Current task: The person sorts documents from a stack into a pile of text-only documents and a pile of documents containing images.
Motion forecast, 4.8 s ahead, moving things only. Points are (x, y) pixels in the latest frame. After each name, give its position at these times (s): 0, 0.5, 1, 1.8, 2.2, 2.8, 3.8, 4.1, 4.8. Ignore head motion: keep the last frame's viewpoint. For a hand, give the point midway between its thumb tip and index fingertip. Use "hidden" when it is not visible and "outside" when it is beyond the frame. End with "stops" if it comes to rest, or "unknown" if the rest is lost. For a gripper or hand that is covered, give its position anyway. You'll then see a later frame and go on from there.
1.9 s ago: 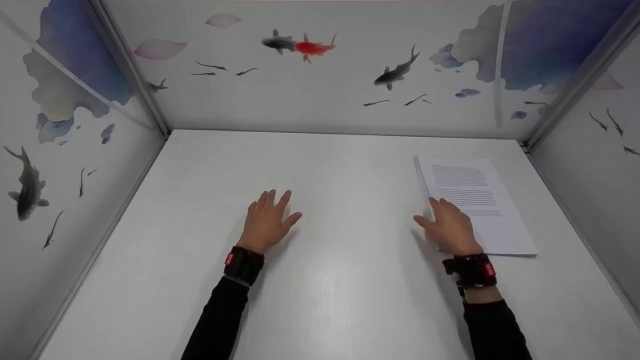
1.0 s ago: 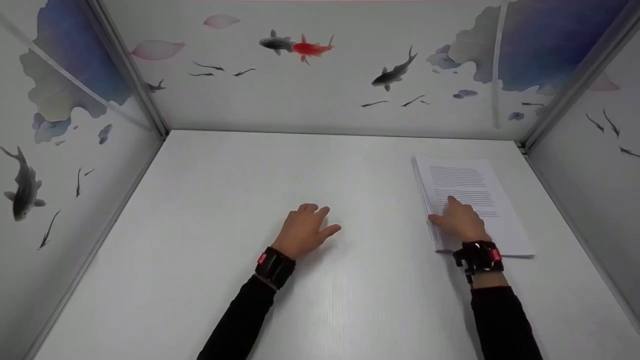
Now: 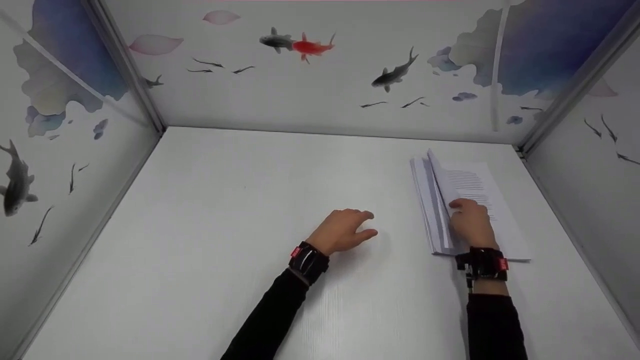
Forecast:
text-only sheet: (474, 203) (477, 203) (470, 200) (388, 199) (374, 194) (349, 191) (318, 184) (302, 186) (276, 193)
left hand: (378, 226) (382, 227) (388, 215) (370, 188) (350, 187) (320, 184) (291, 185) (271, 193) (242, 195)
right hand: (456, 210) (460, 204) (444, 200) (379, 210) (357, 216) (388, 195) (355, 192) (339, 194) (315, 198)

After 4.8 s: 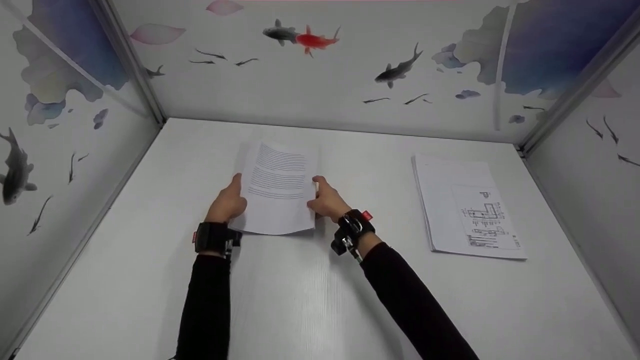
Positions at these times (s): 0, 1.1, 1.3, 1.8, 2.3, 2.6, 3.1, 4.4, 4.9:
left hand: (243, 189) (239, 205) (239, 205) (246, 198) (261, 193) (267, 188) (295, 190) (350, 201) (360, 201)
right hand: (316, 193) (308, 210) (309, 212) (312, 210) (348, 208) (389, 194) (428, 213) (451, 196) (437, 192)

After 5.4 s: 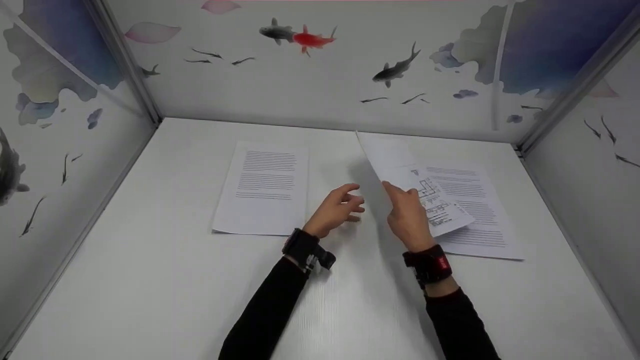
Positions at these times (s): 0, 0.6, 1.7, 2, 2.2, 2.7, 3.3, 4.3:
sheet with small technical drawing: (413, 188) (370, 185) (360, 189) (366, 187) (369, 190) (366, 194) (364, 193) (360, 193)
left hand: (365, 193) (354, 188) (331, 179) (337, 189) (334, 199) (330, 212) (327, 218) (345, 207)
right hand: (394, 196) (358, 205) (396, 198) (402, 194) (403, 193) (400, 197) (400, 202) (428, 205)

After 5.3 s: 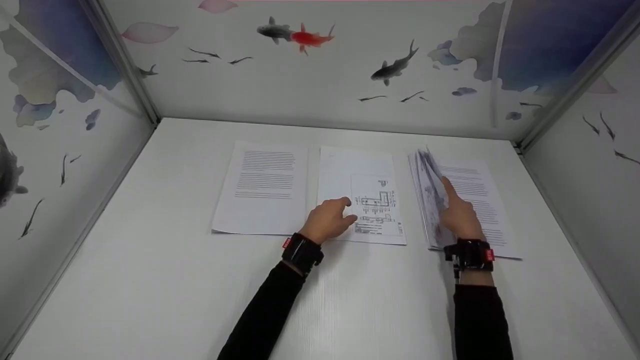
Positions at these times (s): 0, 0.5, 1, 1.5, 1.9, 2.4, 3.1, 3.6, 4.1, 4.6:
text-only sheet: (467, 202) (468, 201) (471, 202) (464, 192) (430, 184) (394, 182) (355, 187) (334, 180) (320, 168) (285, 169)
left hand: (358, 212) (358, 212) (369, 212) (394, 208) (395, 190) (377, 186) (324, 181) (301, 172) (288, 180) (253, 179)
right hand: (447, 196) (442, 192) (450, 205) (441, 196) (416, 194) (376, 203) (394, 191) (370, 194) (355, 181) (318, 180)

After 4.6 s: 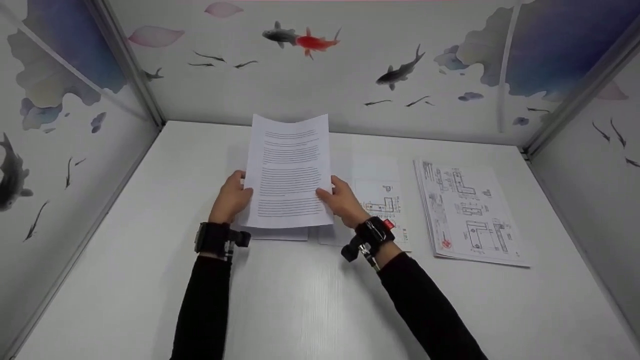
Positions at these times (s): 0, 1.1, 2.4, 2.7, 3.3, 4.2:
text-only sheet: (289, 174) (270, 192) stops
left hand: (257, 183) (232, 192) (245, 179) (261, 177) (279, 180) (286, 182)
right hand: (322, 185) (310, 205) (338, 193) (403, 190) (439, 212) (451, 202)

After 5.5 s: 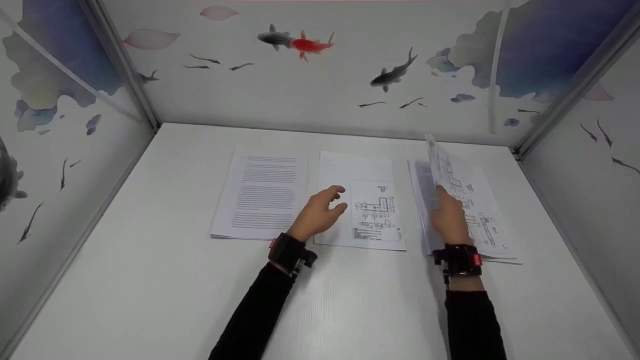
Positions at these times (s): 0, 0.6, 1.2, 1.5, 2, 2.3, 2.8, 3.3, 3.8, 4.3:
technical drawing sheet with red stamp: (467, 203) (423, 185) (380, 187) (368, 178) (356, 181) (361, 188) (372, 180) (361, 196) stops
left hand: (350, 199) (372, 194) (359, 187) (347, 182) (334, 176) (333, 176) (339, 195) (330, 203) (327, 211) (328, 212)
right hand: (441, 196) (401, 197) (361, 209) (353, 202) (397, 191) (406, 197) (415, 191) (406, 200) (404, 208) (401, 215)

